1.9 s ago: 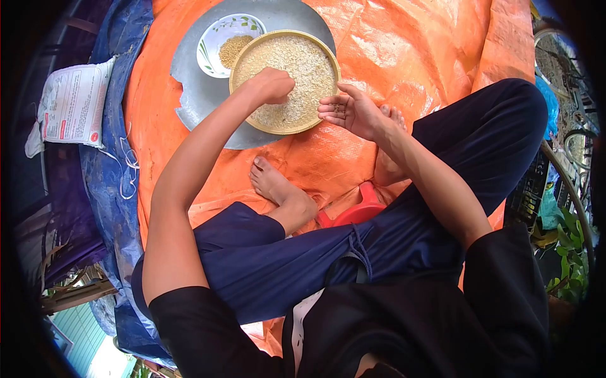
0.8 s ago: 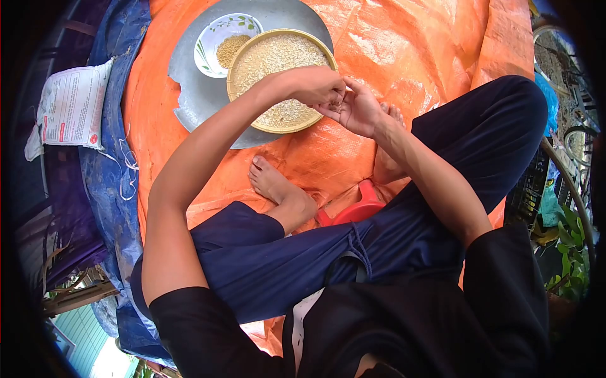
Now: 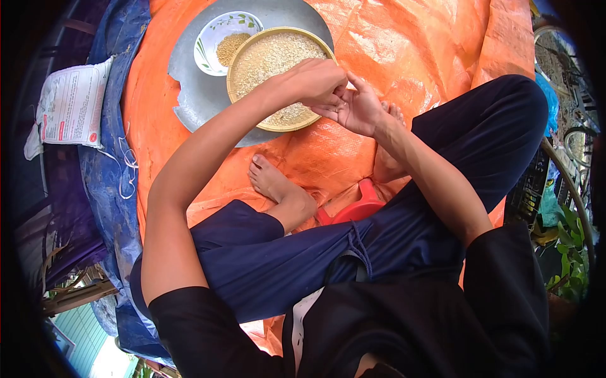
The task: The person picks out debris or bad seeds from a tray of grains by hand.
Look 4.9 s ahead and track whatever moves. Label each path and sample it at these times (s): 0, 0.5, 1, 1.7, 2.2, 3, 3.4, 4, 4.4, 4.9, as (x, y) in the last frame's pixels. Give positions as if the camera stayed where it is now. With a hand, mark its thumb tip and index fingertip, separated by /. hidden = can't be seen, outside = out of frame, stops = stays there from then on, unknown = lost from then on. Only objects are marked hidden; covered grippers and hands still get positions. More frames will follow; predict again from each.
left hand: (332, 100)/(330, 94) (329, 97)/(329, 94) (337, 100)/(333, 96) (337, 101)/(333, 100) (328, 94)/(330, 91) (323, 83)/(320, 80) (326, 89)/(324, 81) (323, 95)/(321, 90) (330, 99)/(326, 95) (332, 98)/(334, 95)
right hand: (348, 71)/(316, 85) (347, 71)/(314, 88) (350, 71)/(318, 83) (361, 68)/(326, 80) (352, 66)/(314, 83) (356, 64)/(315, 83) (356, 64)/(311, 85) (355, 64)/(311, 88) (355, 69)/(314, 87) (359, 66)/(320, 82)

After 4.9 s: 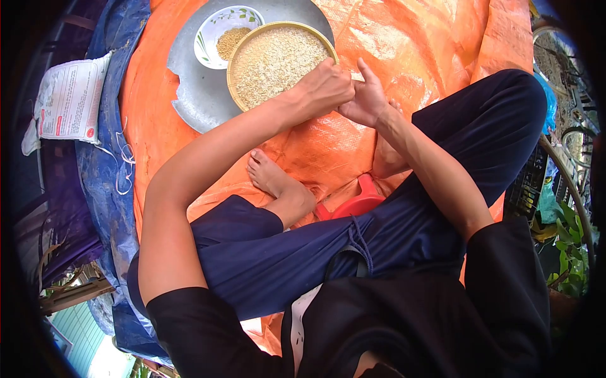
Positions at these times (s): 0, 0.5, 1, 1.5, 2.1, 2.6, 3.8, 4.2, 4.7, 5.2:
left hand: (333, 91)/(335, 88) (335, 93)/(334, 91) (331, 85)/(328, 82) (328, 91)/(327, 85) (331, 89)/(324, 87) (329, 87)/(323, 86) (333, 94)/(329, 93) (335, 100)/(328, 100) (331, 95)/(326, 94) (327, 86)/(325, 82)

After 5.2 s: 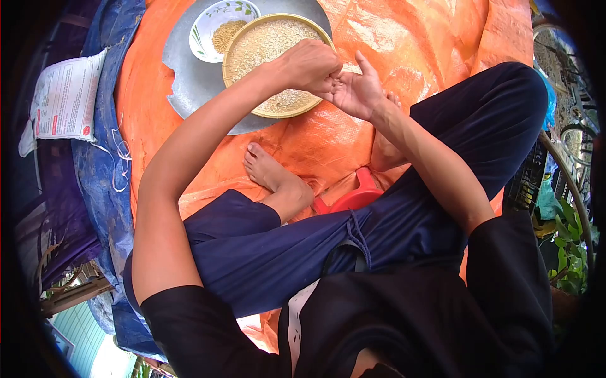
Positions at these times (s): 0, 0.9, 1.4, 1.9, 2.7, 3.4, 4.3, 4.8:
small bunch of unhusked rice grains: (338, 88) (339, 88) (335, 90) (313, 91) hidden hidden hidden hidden
left hand: (324, 78)/(322, 74) (307, 42)/(301, 40) (232, 40)/(227, 45) (249, 38)/(240, 39) (132, 42)/(128, 45) (103, 127)/(105, 114) (91, 215)/(92, 210) (255, 109)/(254, 107)
right hand: (358, 52)/(316, 70) (351, 52)/(313, 70) (347, 54)/(323, 75) (304, 67)/(293, 83) (189, 13)/(204, 21) outside (502, 8)/outside (295, 105)/(294, 113)

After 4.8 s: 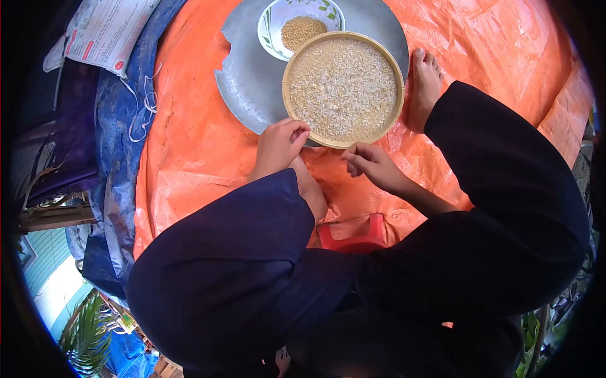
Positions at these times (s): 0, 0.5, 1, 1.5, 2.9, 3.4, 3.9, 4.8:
left hand: (306, 133)/(306, 129) (314, 115)/(312, 110) (317, 116)/(311, 112) (319, 104)/(318, 99) (322, 101)/(320, 100) (321, 107)/(319, 105) (347, 100)/(347, 95) (358, 92)/(357, 89)
right hand: (350, 153)/(344, 158) (360, 129)/(350, 131) (350, 123)/(339, 124) (349, 126)/(339, 127) (364, 109)/(353, 110) (368, 122)/(357, 123) (370, 105)/(349, 104) (384, 106)/(365, 105)

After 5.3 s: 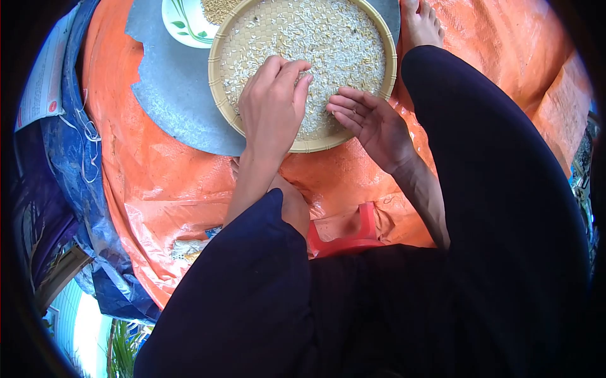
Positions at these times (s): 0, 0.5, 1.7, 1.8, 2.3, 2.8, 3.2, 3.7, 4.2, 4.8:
left hand: (307, 77)/(304, 67) (319, 70)/(319, 64) (314, 68)/(314, 61) (319, 66)/(318, 60) (321, 59)/(318, 58) (332, 83)/(332, 78) (298, 66)/(293, 58) (311, 67)/(310, 62) (314, 75)/(312, 74) (306, 67)/(302, 59)

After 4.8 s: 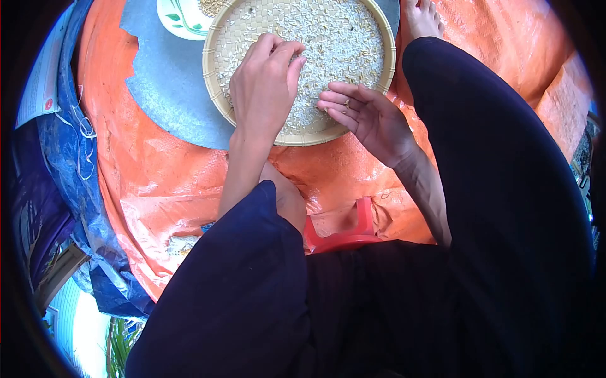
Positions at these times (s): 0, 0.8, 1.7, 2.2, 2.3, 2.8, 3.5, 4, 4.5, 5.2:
small bunch of unhusked rice grains: (347, 103) (348, 103) (348, 106) (348, 106) (348, 105) (347, 106) (348, 106) (349, 105) (350, 109) (353, 115)
left hand: (303, 59)/(299, 50) (322, 75)/(324, 72) (297, 59)/(294, 52) (298, 57)/(292, 57) (307, 64)/(299, 64) (302, 57)/(302, 52) (296, 58)/(292, 55) (341, 93)/(331, 91) (288, 74)/(277, 77) (300, 99)/(295, 89)
right hand: (362, 87)/(331, 87) (365, 84)/(332, 84) (367, 82)/(337, 98) (366, 83)/(334, 93) (366, 83)/(333, 92) (363, 86)/(330, 88) (364, 86)/(331, 88) (367, 82)/(333, 88) (374, 84)/(360, 107) (367, 88)/(347, 107)

